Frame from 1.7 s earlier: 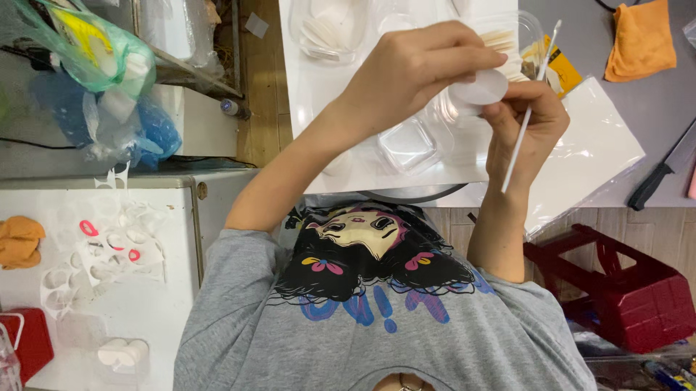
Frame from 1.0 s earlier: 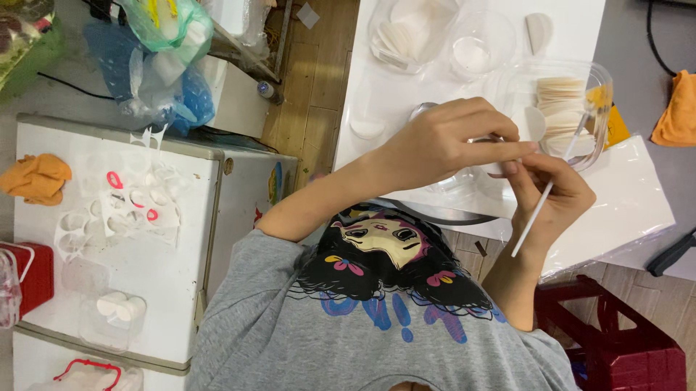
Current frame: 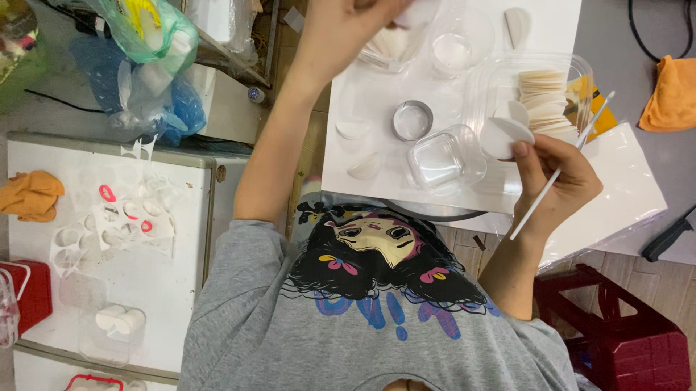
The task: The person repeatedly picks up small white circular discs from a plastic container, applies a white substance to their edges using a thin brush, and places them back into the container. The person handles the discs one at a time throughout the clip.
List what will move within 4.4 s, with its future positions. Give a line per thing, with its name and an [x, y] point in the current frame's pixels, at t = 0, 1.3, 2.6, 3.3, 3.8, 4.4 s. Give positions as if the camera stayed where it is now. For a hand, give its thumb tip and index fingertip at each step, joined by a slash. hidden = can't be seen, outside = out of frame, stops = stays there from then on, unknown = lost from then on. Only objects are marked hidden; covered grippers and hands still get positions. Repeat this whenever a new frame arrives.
thin white brush: [561, 168] [539, 140] [522, 163] [517, 167] [533, 179] [511, 147]
folded white paper disc: [506, 138] [472, 125] [493, 193] [457, 170] [431, 161] [381, 146]
left hand: [409, 11]/[414, 4] [442, 110]/[450, 90] [447, 210]/[461, 199] [440, 193]/[442, 166] [409, 180]/[422, 147] [357, 162]/[372, 139]
right hand: [519, 137]/[529, 137] [487, 124]/[502, 116] [534, 214]/[501, 171] [469, 172]/[480, 153] [427, 192]/[447, 181] [453, 146]/[479, 143]

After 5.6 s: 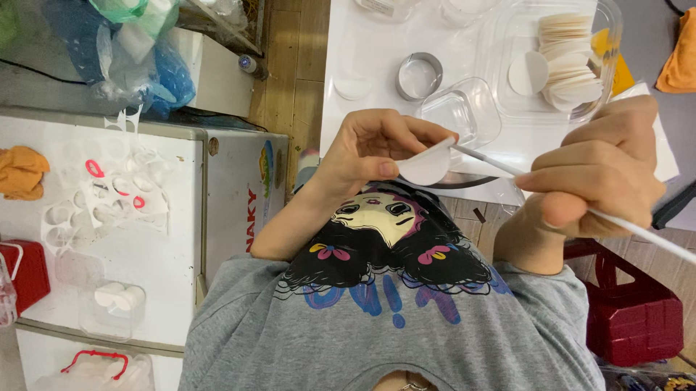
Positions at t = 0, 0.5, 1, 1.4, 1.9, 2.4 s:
thin white brush: [576, 204] [530, 130] [538, 167] [558, 179] [492, 149] [538, 150]
folded white paper disc: [426, 164] [376, 108] [398, 131] [416, 150] [436, 171] [483, 146]
left hand: [396, 173]/[415, 153] [370, 131]/[378, 78] [399, 118]/[419, 104] [387, 115]/[419, 101] [420, 196]/[418, 156] outside
right hand: [531, 234]/[520, 172] [465, 126]/[491, 119] [481, 150]/[475, 127] [510, 173]/[482, 142] [453, 169]/[456, 162] [493, 153]/[504, 147]

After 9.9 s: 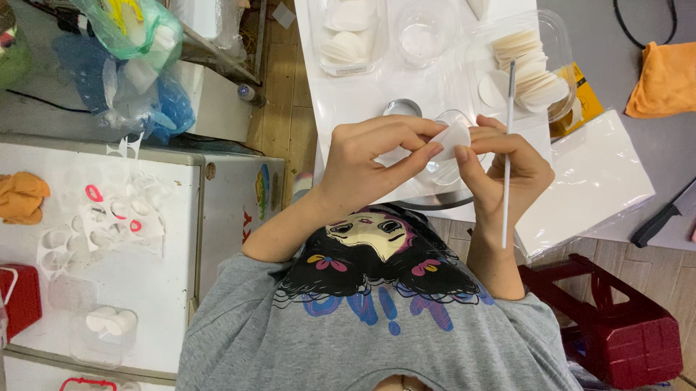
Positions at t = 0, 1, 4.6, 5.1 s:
thin white brush: [508, 154] [498, 159] [568, 110] [580, 110]
folded white paper disc: [450, 141] [436, 162] [480, 158] [480, 158]
folded white paper disc: hidden hidden [508, 102] [526, 114]
white paper disc: [450, 139] [436, 161] hidden hidden
left hand: [435, 146]/[428, 145] [431, 156]/[401, 130] unknown
right hand: [460, 144]/[470, 144] [438, 163]/[458, 159] [521, 118]/[531, 114] [533, 100]/[552, 102]

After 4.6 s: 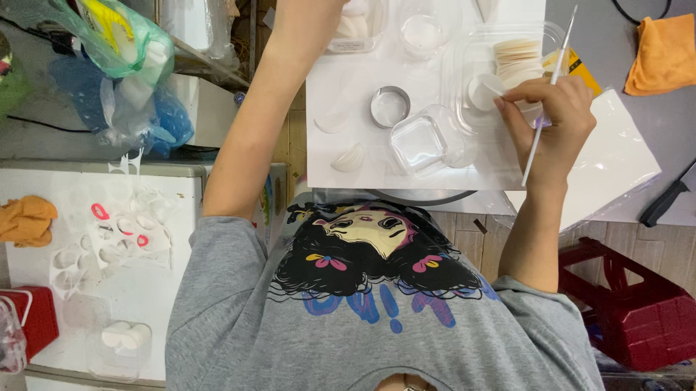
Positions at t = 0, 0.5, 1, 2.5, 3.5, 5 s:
thin white brush: [549, 96] [559, 94] [523, 112] [592, 142] [545, 135] [449, 129]
folded white paper disc: [489, 91] [506, 103] [468, 111] [562, 107] [494, 114] [415, 149]
right hand: [503, 107]/[513, 102] [511, 87]/[531, 88] [488, 108]/[502, 89] [574, 114]/[581, 119] [503, 127]/[517, 122] [447, 162]/[433, 138]

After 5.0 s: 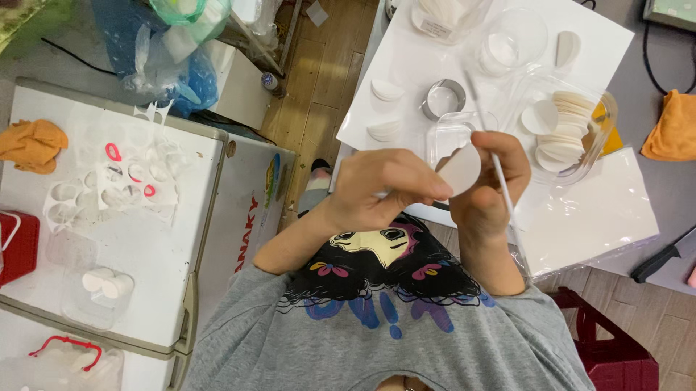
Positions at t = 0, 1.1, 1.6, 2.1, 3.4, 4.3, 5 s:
thin white brush: [495, 157] [533, 237] [581, 182] [643, 297] [540, 254] [523, 348] [515, 334]
folded white paper disc: [568, 212] [568, 212] [568, 212] [568, 212] [568, 212] [507, 272] [504, 262]
folded white paper disc: [459, 171] [475, 200] [452, 163] [465, 179] [451, 175] [482, 240] [482, 248]
left hand: [429, 200]/[434, 187] [451, 202]/[472, 176] [429, 162]/[444, 153] [440, 168]/[456, 170] [433, 166]/[449, 166] [468, 230]/[484, 220] [462, 246]/[490, 236]
right hand: [487, 190]/[475, 163] [480, 227]/[489, 217] [552, 172]/[549, 180] [613, 278]/[584, 250] [528, 222]/[543, 228] [486, 294]/[492, 299] [483, 272]/[490, 293]

